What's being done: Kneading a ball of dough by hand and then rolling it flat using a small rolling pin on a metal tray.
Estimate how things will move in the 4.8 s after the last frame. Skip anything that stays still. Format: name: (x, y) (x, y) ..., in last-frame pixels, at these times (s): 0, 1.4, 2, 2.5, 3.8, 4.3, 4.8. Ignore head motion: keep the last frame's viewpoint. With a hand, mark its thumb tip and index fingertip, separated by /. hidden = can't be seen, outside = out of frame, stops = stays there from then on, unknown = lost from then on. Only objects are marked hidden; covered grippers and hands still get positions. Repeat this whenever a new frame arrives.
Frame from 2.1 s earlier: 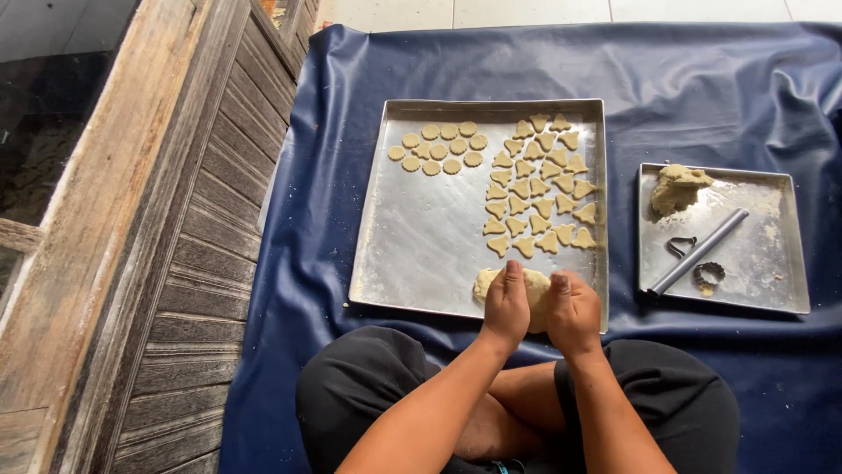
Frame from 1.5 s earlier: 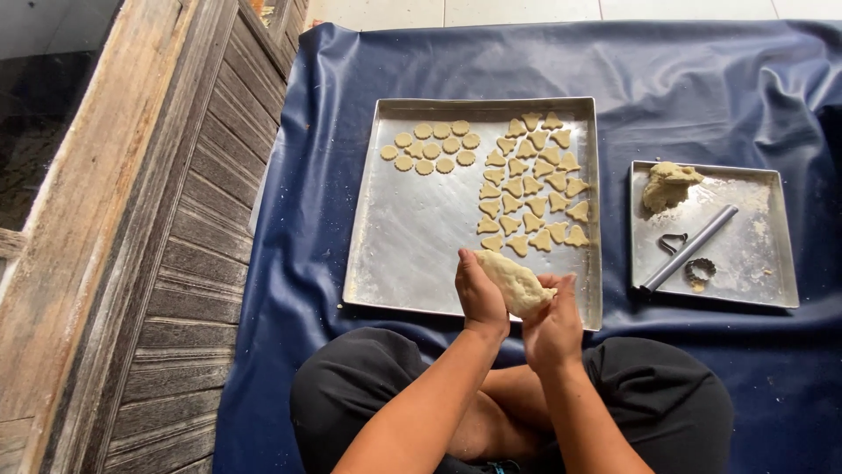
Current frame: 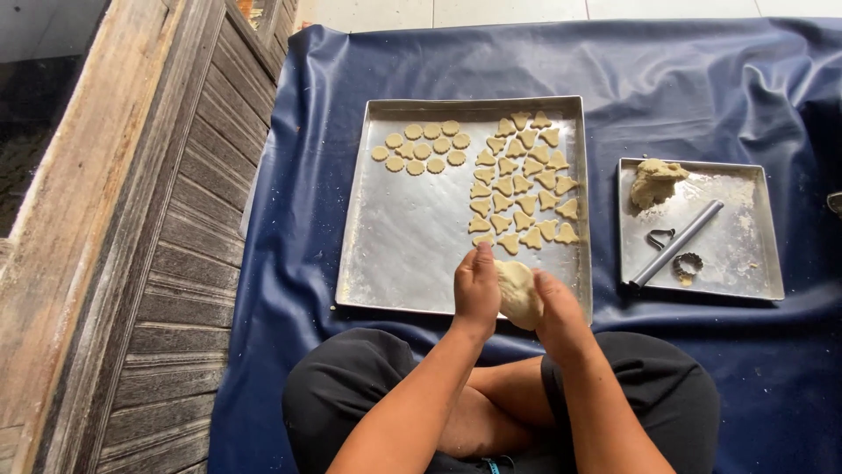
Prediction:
large pale dough ball: (517, 294) (521, 297) (528, 279) (545, 275) (530, 276) (543, 297) (525, 270)
left hand: (482, 246)/(499, 276) (490, 245)/(500, 277) (513, 255)/(512, 285) (482, 292)/(455, 281) (521, 271)/(519, 282) (519, 274)/(522, 296) (506, 255)/(515, 253)
right hand: (543, 268)/(519, 278) (574, 270)/(540, 273) (531, 261)/(525, 272) (556, 272)/(576, 261) (540, 262)/(530, 273) (592, 285)/(541, 288) (543, 267)/(528, 288)

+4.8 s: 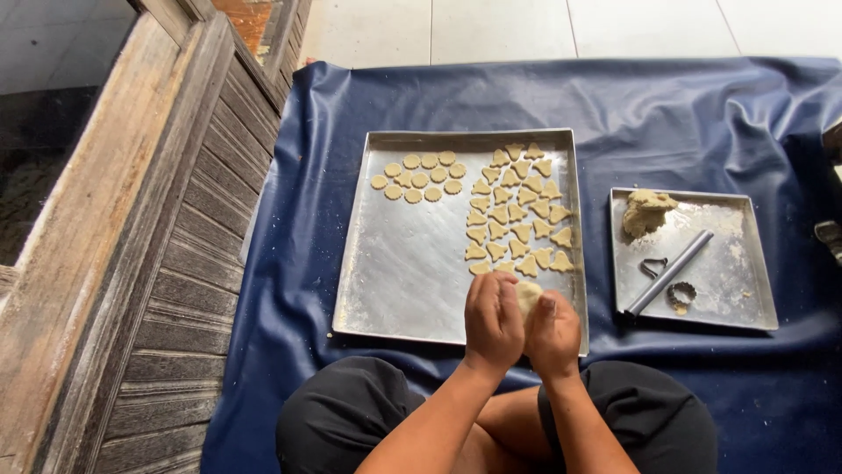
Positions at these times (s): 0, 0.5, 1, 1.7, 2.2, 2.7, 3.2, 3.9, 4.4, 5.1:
large pale dough ball: (528, 300) (532, 313) (534, 312) (547, 324) (534, 310) (545, 320) (543, 312) (537, 333) (546, 314) (521, 313)
left hand: (509, 286)/(517, 284) (529, 290)/(513, 319) (493, 287)/(511, 295) (529, 300)/(525, 326) (514, 294)/(519, 295) (523, 292)/(524, 315) (538, 308)/(540, 294) (521, 298)/(519, 324) (538, 306)/(536, 310) (501, 284)/(498, 270)
right hand: (546, 297)/(531, 317) (546, 307)/(531, 331) (576, 295)/(550, 287) (580, 305)/(550, 313) (530, 304)/(529, 313) (537, 313)/(532, 322) (558, 309)/(549, 316) (566, 310)/(543, 308) (561, 308)/(539, 322) (532, 304)/(529, 318)

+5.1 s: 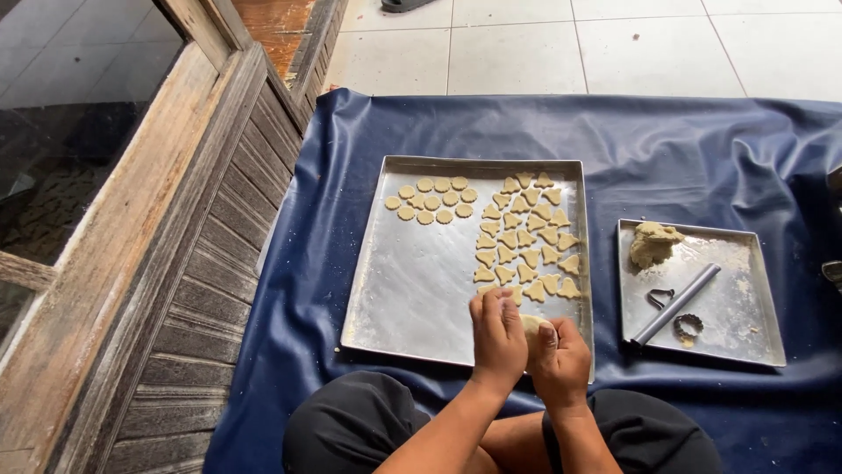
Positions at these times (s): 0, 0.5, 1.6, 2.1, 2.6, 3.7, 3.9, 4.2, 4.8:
large pale dough ball: (531, 334) (542, 347) (558, 338) (558, 342) (558, 347) (533, 338) (536, 346) (540, 359) (553, 356)
left hand: (513, 305)/(510, 291) (525, 308)/(520, 333) (541, 320)/(535, 326) (548, 316)/(533, 340) (550, 324)/(540, 348) (500, 293)/(514, 304) (538, 315)/(534, 321) (527, 311)/(525, 338) (537, 316)/(535, 331)
right hand: (543, 327)/(539, 340) (563, 333)/(560, 307) (557, 329)/(549, 339) (558, 329)/(545, 339) (584, 331)/(551, 341) (573, 311)/(544, 326) (547, 325)/(543, 344) (559, 325)/(547, 331) (548, 336)/(550, 333)

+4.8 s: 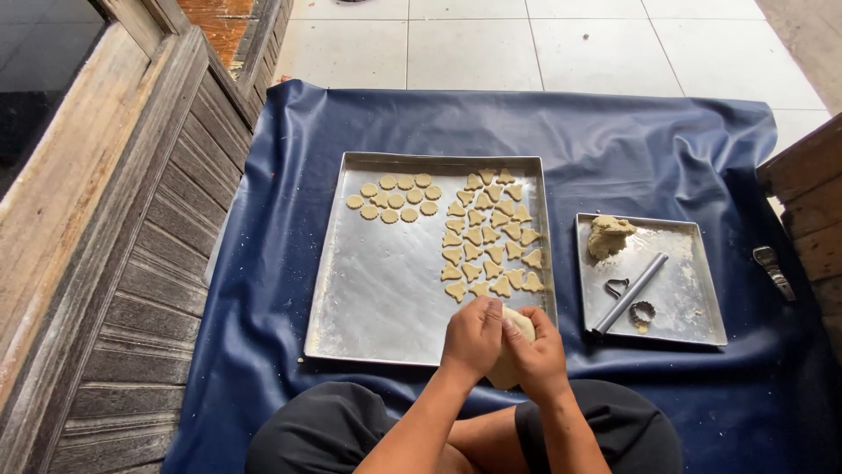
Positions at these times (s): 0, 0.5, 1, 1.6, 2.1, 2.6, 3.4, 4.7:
large pale dough ball: (512, 344) (496, 331) (492, 340) (499, 346) (511, 330) (507, 321) (495, 340) (490, 321)
left hand: (496, 306)/(495, 320) (466, 288)/(484, 309) (476, 296)/(482, 293) (504, 301)/(484, 318) (488, 293)/(488, 314) (479, 293)/(486, 316) (477, 286)/(483, 310) (460, 286)/(472, 296)
right hand: (507, 325)/(509, 321) (514, 317)/(498, 319) (524, 325)/(494, 309) (502, 322)/(487, 332) (544, 298)/(533, 311) (532, 306)/(514, 306) (506, 316)/(496, 328) (485, 339)/(486, 316)

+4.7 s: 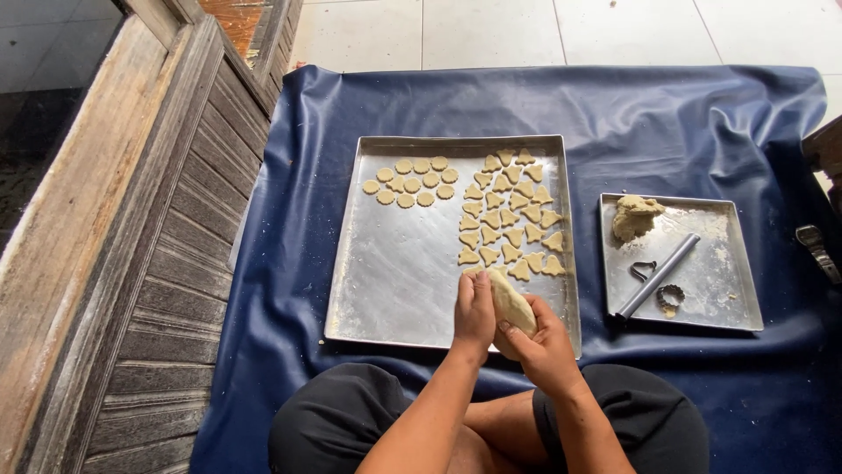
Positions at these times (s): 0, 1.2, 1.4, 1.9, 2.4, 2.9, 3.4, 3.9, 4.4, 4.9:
large pale dough ball: (509, 311) (532, 319) (531, 322) (527, 323) (529, 332) (522, 338) (527, 316) (542, 318) (535, 323) (529, 334)
left hand: (478, 275)/(491, 285) (507, 285)/(508, 316) (515, 291)/(509, 311) (493, 286)/(505, 312) (526, 296)/(507, 318) (516, 290)/(510, 303) (489, 276)/(510, 309) (533, 298)/(522, 311) (522, 294)/(519, 320) (515, 287)/(506, 315)
right hand: (504, 328)/(505, 305) (572, 284)/(529, 302) (557, 285)/(539, 309) (561, 293)/(529, 308) (548, 296)/(522, 325) (529, 301)/(529, 324) (582, 285)/(534, 291) (540, 293)/(529, 318) (564, 293)/(542, 320) (561, 299)/(537, 317)

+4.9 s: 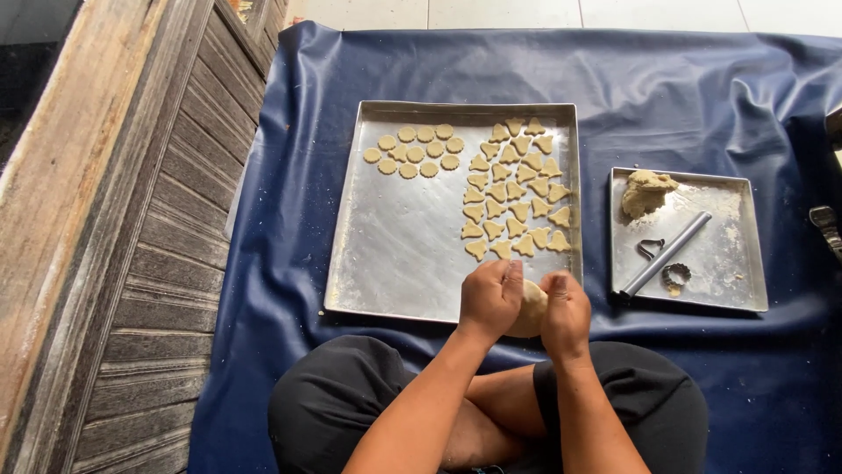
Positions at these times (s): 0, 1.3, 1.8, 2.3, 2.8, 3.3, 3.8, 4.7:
large pale dough ball: (530, 309) (527, 300) (517, 296) (516, 300) (521, 303) (517, 306) (515, 313) (527, 290)
left hand: (517, 263)/(507, 291) (521, 262)/(514, 278) (492, 249)/(502, 275) (499, 247)/(499, 278) (519, 265)/(503, 282) (523, 257)/(505, 282) (523, 261)/(504, 281) (512, 254)/(503, 285)
right hand: (564, 275)/(538, 293) (546, 263)/(537, 287) (535, 271)/(526, 285) (531, 274)/(520, 288) (529, 277)/(515, 290) (516, 286)/(514, 294) (521, 279)/(511, 286) (554, 270)/(532, 290)

